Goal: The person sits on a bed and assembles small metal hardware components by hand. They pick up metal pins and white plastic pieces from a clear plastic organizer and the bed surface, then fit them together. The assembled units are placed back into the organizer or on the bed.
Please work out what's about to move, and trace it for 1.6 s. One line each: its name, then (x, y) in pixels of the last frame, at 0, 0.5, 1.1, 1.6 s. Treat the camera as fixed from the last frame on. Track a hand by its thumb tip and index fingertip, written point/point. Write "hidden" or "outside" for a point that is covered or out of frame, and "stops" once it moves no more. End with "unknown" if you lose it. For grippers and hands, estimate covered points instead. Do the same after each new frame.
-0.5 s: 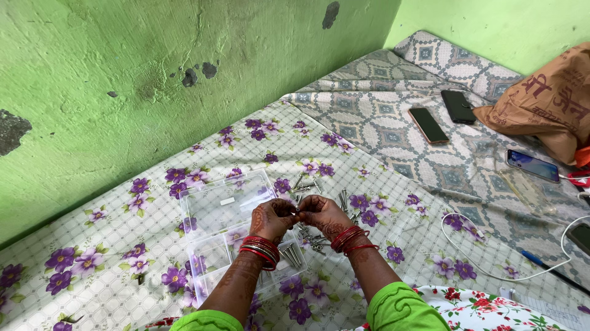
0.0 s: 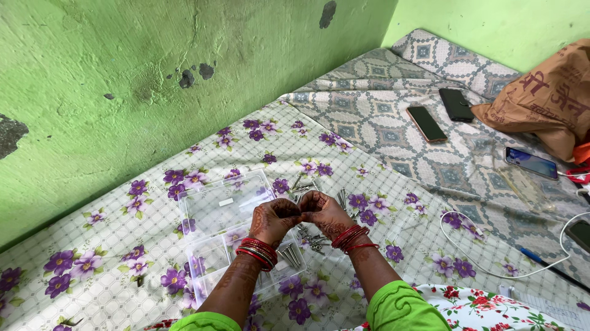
small metal pin: (301, 215) (300, 214) (294, 212) (281, 215)
left hand: (302, 218)/(298, 213) (302, 217)/(297, 212) (296, 215)/(294, 207) (278, 222)/(273, 220)
right hand: (300, 217)/(302, 207) (300, 217)/(302, 207) (295, 219)/(298, 208) (280, 226)/(282, 211)

